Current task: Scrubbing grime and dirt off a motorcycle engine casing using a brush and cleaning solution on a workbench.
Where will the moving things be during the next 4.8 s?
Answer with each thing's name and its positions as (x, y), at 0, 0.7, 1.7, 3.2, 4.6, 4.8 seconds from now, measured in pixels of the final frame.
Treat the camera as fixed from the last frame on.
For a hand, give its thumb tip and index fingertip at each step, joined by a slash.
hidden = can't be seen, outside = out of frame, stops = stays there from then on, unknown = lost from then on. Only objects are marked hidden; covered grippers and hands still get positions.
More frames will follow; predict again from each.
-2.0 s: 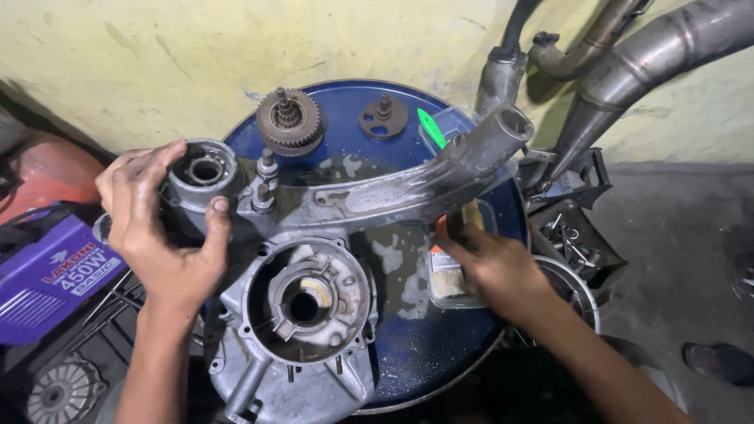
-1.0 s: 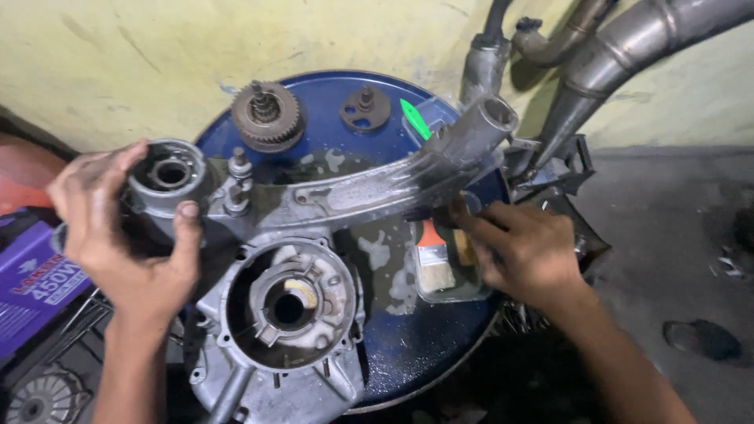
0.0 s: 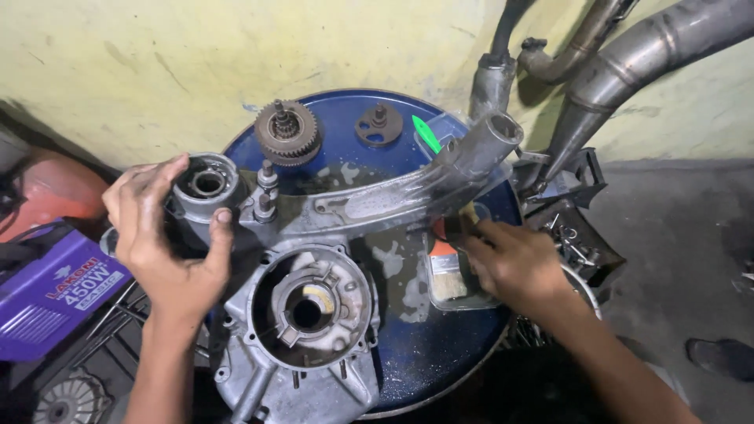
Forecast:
orange-handled paintbrush: (443, 253) (443, 253) (443, 253) (443, 253) (518, 223) (518, 223)
small black wire brush: (457, 228) (464, 226) (512, 212) hidden (470, 245) (470, 245)
right hand: (478, 246)/(468, 237) (490, 250)/(479, 232) (527, 222)/(515, 205) (433, 228)/(433, 190) (512, 221)/(519, 215) (525, 223)/(522, 216)

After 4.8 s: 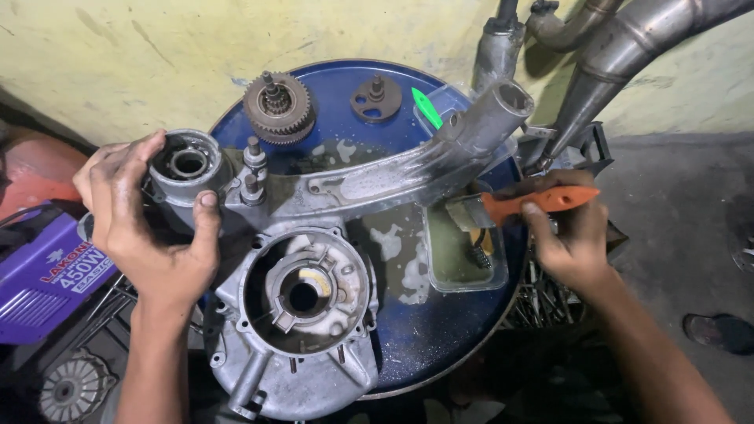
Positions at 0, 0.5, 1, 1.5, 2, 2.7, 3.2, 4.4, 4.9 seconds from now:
orange-handled paintbrush: (522, 205) (531, 187) (509, 176) (505, 181) (467, 197) (493, 184) (486, 219) (536, 162) (507, 152)
right hand: (529, 204)/(526, 197) (547, 193)/(563, 180) (519, 183)/(537, 172) (508, 183)/(530, 173) (454, 194)/(488, 187) (484, 178)/(522, 165) (474, 219)/(486, 214) (544, 152)/(549, 154) (513, 146)/(519, 142)

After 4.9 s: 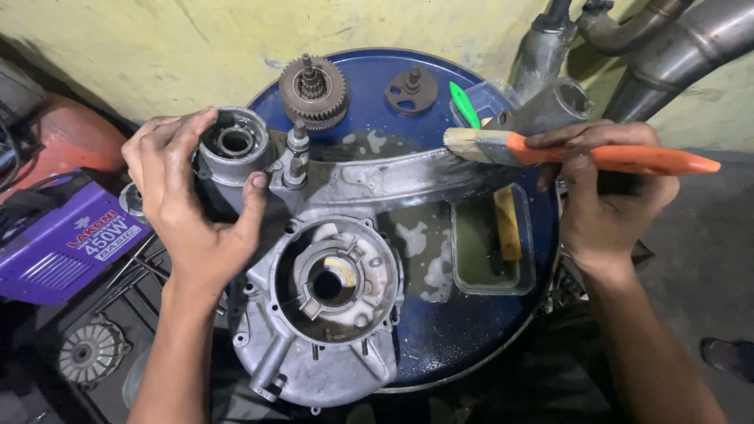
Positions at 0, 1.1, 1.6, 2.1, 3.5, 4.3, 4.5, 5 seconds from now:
orange-handled paintbrush: (571, 154) (498, 182) (468, 230) (548, 245) (490, 269) (584, 221) (517, 222) (419, 124)
right hand: (573, 148)/(577, 145) (487, 174)/(497, 167) (454, 227)/(459, 211) (544, 246)/(555, 226) (476, 269)/(480, 263) (562, 220)/(564, 211) (508, 227)/(515, 198) (411, 120)/(422, 125)

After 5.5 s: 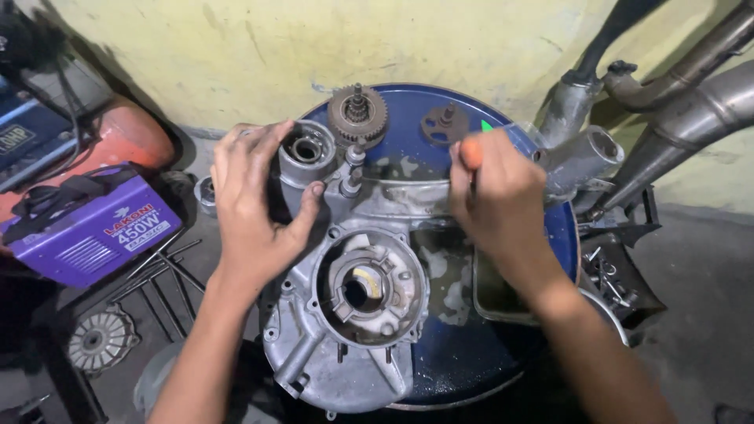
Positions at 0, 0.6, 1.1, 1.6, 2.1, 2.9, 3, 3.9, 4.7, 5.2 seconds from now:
orange-handled paintbrush: (469, 157) (463, 174) (463, 168) (452, 187) (448, 172) (430, 181) (446, 175) (457, 172) (543, 154) (504, 166)
left hand: (314, 181)/(289, 129) (318, 178)/(292, 130) (317, 180)/(292, 129) (316, 180)/(291, 129) (317, 180)/(291, 129) (347, 205)/(291, 129) stops
right hand: (456, 151)/(463, 168) (447, 168)/(456, 178) (445, 164)/(455, 183) (442, 181)/(453, 192) (431, 167)/(435, 176) (414, 183)/(420, 189) (423, 178)/(431, 183) (441, 176)/(446, 180) (530, 156)/(540, 171) (477, 177)/(496, 197)

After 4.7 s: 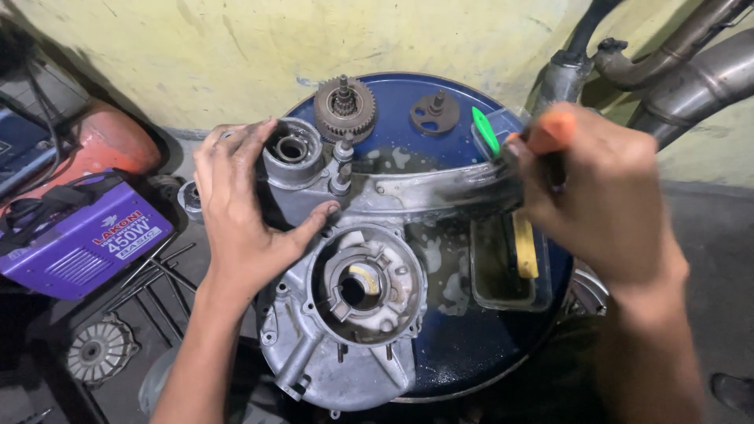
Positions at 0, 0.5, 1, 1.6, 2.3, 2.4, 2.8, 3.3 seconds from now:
orange-handled paintbrush: (536, 139) (496, 152) (530, 148) (453, 231) (526, 250) (510, 261) (588, 256) (599, 244)
right hand: (523, 141)/(534, 156) (469, 166)/(490, 185) (508, 160)/(520, 166) (461, 222)/(450, 221) (520, 242)/(527, 238) (505, 253)/(506, 248) (571, 246)/(585, 246) (584, 237)/(589, 220)

